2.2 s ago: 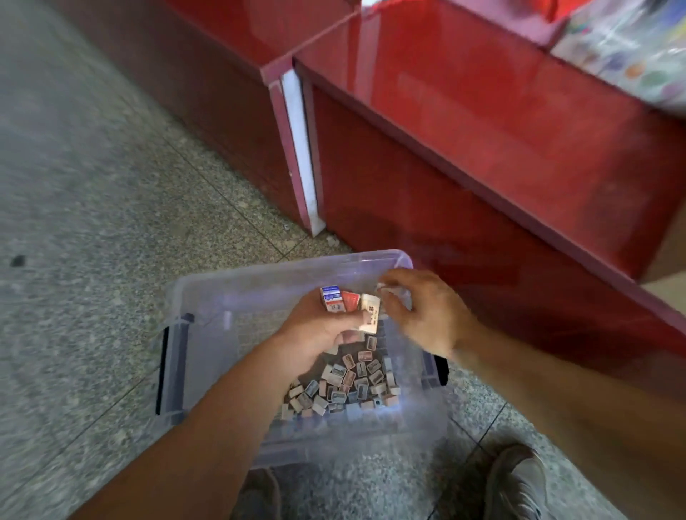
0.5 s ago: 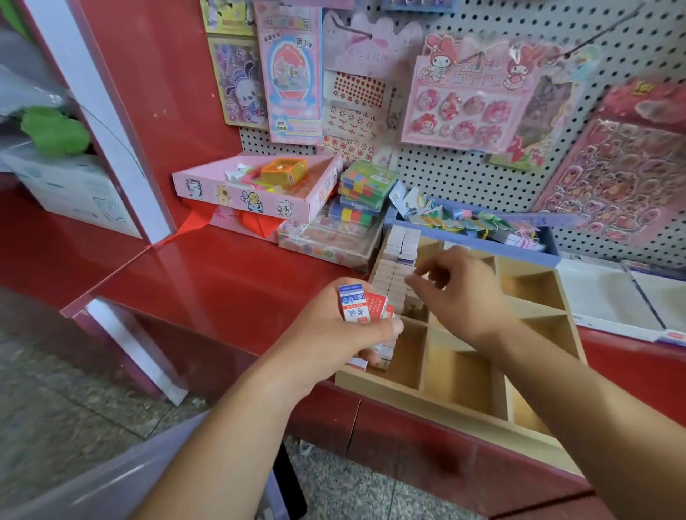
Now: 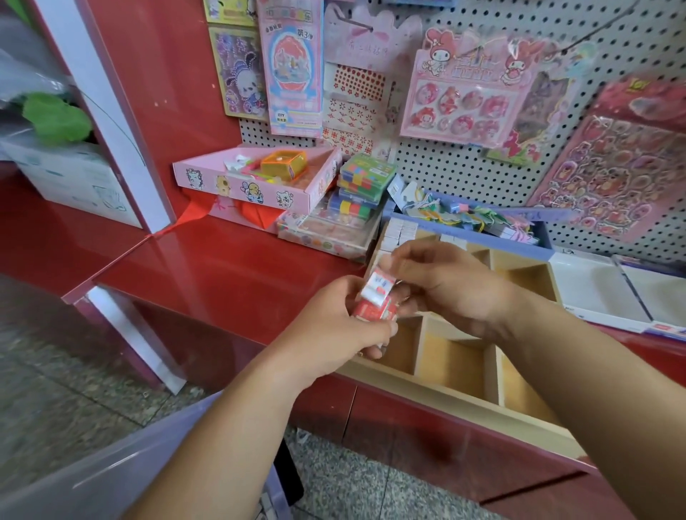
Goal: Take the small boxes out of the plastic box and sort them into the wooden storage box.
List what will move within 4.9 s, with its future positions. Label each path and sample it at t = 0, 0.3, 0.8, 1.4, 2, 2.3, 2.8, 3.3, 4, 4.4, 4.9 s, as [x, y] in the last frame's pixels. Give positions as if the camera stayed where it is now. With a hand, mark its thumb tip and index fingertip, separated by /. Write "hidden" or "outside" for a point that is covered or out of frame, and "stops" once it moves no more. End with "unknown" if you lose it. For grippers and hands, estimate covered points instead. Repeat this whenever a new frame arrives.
small blue and white box: [377, 287] [430, 281] [418, 235] [401, 246] [400, 247] [399, 248] [397, 249] hidden hidden hidden hidden
small red and white box: [371, 311] [333, 279] [339, 294] [339, 290] [338, 288] [334, 286] [337, 284] [339, 284] [337, 284] [338, 282] [353, 268]
left hand: [394, 326]/[388, 296] [362, 285]/[351, 272] [341, 290]/[351, 281] [345, 293]/[354, 280] [344, 291]/[353, 277] [340, 290]/[349, 276] [344, 290]/[351, 274] [344, 290]/[353, 272] [341, 294]/[350, 273] [341, 290]/[349, 268] [367, 278]/[359, 257]
right hand: [377, 262]/[382, 275] [435, 266]/[437, 276] [421, 232]/[420, 231] [404, 241]/[407, 241] [399, 245]/[411, 249] [395, 245]/[410, 251] [400, 249]/[411, 246] [397, 249]/[400, 249] [383, 240]/[404, 242] [378, 239]/[395, 243] [352, 259]/[353, 265]

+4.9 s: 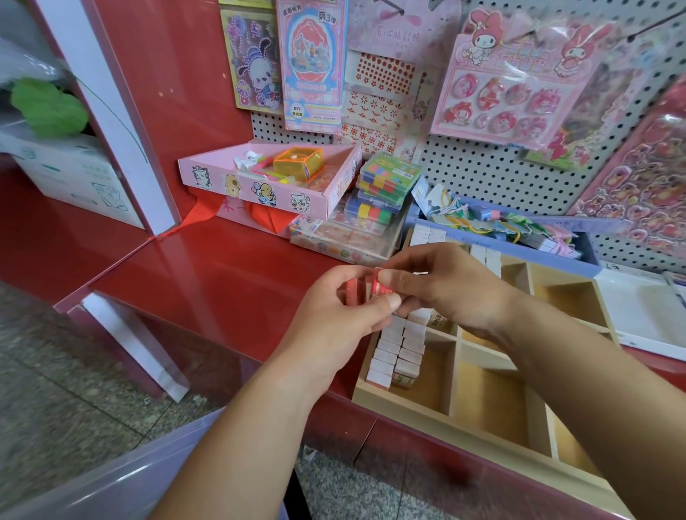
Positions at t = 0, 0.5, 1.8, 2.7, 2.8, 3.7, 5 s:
small red and white box: [379, 286] [464, 303] [403, 387] hidden hidden hidden hidden
small red and white box: [364, 289] [365, 290] [439, 335] [401, 384] stops
small red and white box: hidden hidden [374, 306] [374, 304] [375, 303] [447, 339] [439, 338]
small red and white box: [350, 292] [344, 291] [348, 293] [349, 293] [351, 295] [374, 305] [436, 350]
left hand: [397, 300]/[387, 273] [376, 305]/[370, 273] [373, 308]/[374, 287] [365, 314]/[372, 284] [367, 319]/[376, 284] [375, 305]/[380, 296] [396, 342]/[379, 320]
right hand: [379, 277]/[379, 282] [467, 291]/[467, 294] [439, 311]/[441, 312] [399, 390]/[393, 381] [396, 390]/[387, 387] [450, 333]/[451, 329] [434, 353]/[436, 339]

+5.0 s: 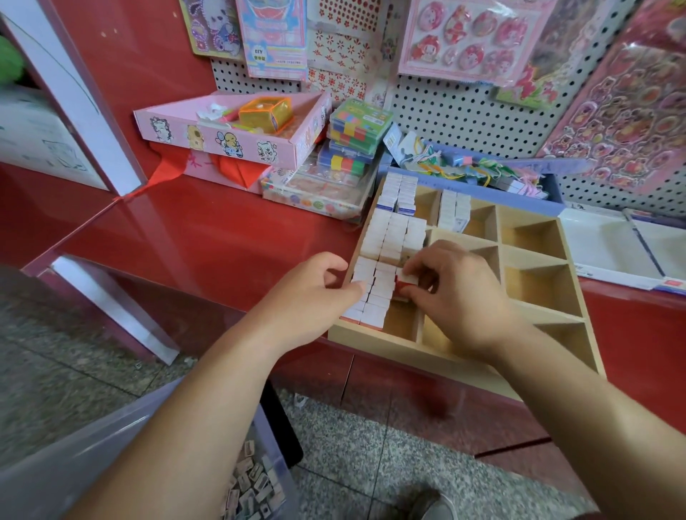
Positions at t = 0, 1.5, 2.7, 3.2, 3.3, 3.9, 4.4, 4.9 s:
small beige box: hidden [225, 413] [225, 413] [224, 411] [226, 410] [229, 411] [198, 417] [262, 412]
small white box: hidden hidden hidden hidden hidden hidden [194, 420] [249, 405]
left hand: [365, 279]/[351, 263] [204, 470]/[211, 460] [223, 427]/[203, 427] [236, 412]/[215, 419] [237, 411]/[216, 417] [238, 413]/[219, 418] [204, 421]/[186, 416] [267, 420]/[259, 393]
right hand: [403, 290]/[404, 277] [222, 419]/[218, 388] [227, 409]/[222, 398] [227, 407]/[219, 396] [228, 407]/[219, 396] [230, 407]/[220, 397] [220, 411]/[217, 400] [258, 395]/[267, 404]

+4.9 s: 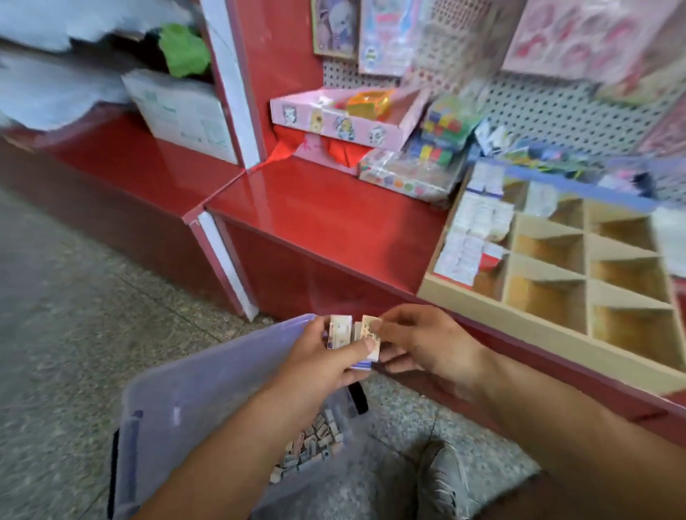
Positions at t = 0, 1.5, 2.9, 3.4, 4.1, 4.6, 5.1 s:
small beige box: [371, 336] [502, 234] [504, 228] stops
small white box: [357, 332] [465, 208] [562, 205] [553, 204] [568, 187] hidden hidden
small blue and white box: hidden hidden [464, 221] [466, 219] [490, 229] [513, 183] [494, 189]
left hand: [373, 344]/[363, 326] [459, 217]/[454, 206] [467, 230]/[457, 211] [472, 227]/[462, 207] [491, 230]/[485, 209] [466, 220]/[453, 201] [463, 221]/[449, 201]
right hand: [368, 322]/[371, 334] [500, 237]/[507, 228] [574, 190]/[575, 190] [556, 200]/[552, 199] [484, 207]/[486, 217] [516, 172]/[514, 177] [494, 176]/[499, 180]

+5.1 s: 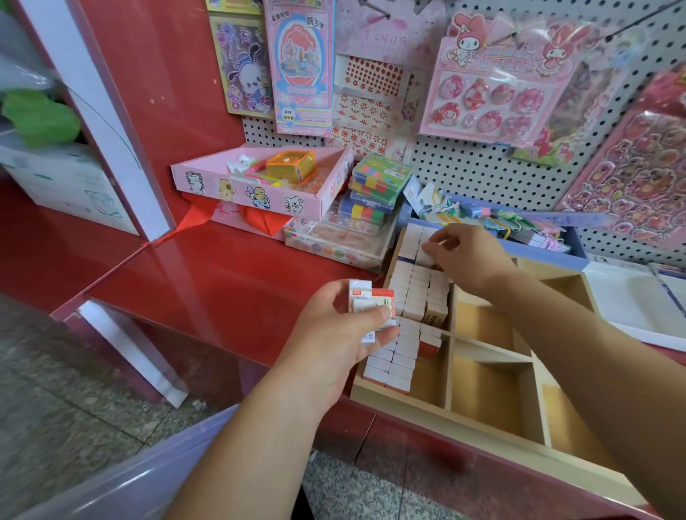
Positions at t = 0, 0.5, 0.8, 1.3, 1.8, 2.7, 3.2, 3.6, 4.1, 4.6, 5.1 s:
small red and white box: [382, 306] [383, 304] [390, 309] [436, 345] [429, 350] stops
small white box: hidden hidden hidden [366, 309] [386, 309] [503, 278] [488, 281] hidden hidden hidden hidden
small blue and white box: hidden hidden hidden hidden [369, 299] [393, 315] [392, 308] [417, 310] [459, 240] [444, 234] hidden
small blue and white box: hidden hidden hidden hidden hidden hidden hidden [398, 302] [377, 302] [381, 296] [390, 295]
left hand: [390, 311]/[374, 284] [390, 308]/[374, 281] [399, 305]/[383, 276] [370, 315]/[374, 282] [389, 324]/[383, 279] [402, 312]/[406, 290] [392, 321]/[405, 284] [418, 324]/[412, 280] [392, 296]/[384, 274] [384, 300]/[384, 279] [386, 295]/[394, 283]
right hand: [424, 245]/[430, 247] [423, 249]/[433, 252] [387, 289]/[386, 295] [441, 340]/[441, 331] [423, 362]/[434, 357] [508, 270]/[510, 267] [481, 277]/[481, 272] [443, 282]/[443, 290] [468, 222]/[467, 222] [444, 230]/[442, 228] [397, 281]/[395, 274]

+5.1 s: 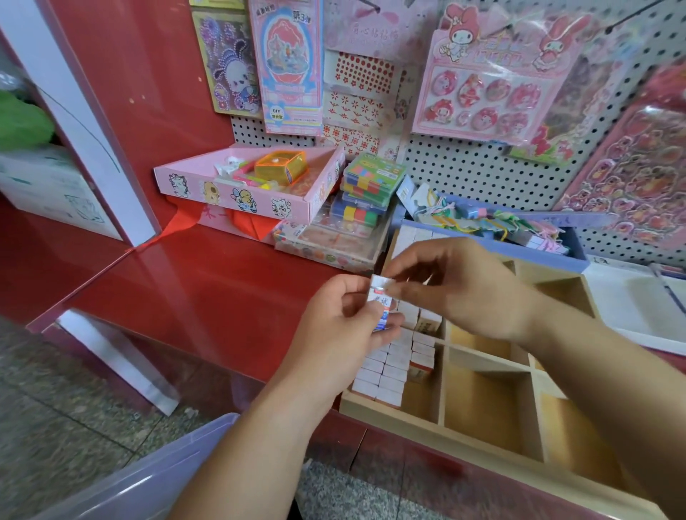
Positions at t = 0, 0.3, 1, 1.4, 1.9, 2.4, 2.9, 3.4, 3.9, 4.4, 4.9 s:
small blue and white box: [379, 303] [422, 256] [438, 244] hidden hidden hidden hidden hidden hidden hidden hidden
bunch of small boxes: hidden hidden hidden [238, 471] [238, 471] [235, 462] [243, 456] [240, 462] [211, 470] [199, 481] outside
left hand: [376, 304]/[385, 291] [365, 303]/[364, 282] [356, 317]/[353, 305] [248, 386]/[249, 377] outside [240, 459]/[237, 464] [245, 449]/[246, 452] [244, 450]/[240, 445] [215, 460]/[216, 448] [204, 472]/[220, 454] outside/[446, 459]
right hand: [387, 289]/[384, 281] [428, 246]/[427, 241] [450, 243]/[447, 236] [399, 271]/[400, 281] [202, 506]/[210, 481] [223, 479]/[224, 432] [225, 478]/[222, 435] [227, 479]/[221, 442] [224, 485]/[222, 445] outside/[191, 472] outside/[427, 485]

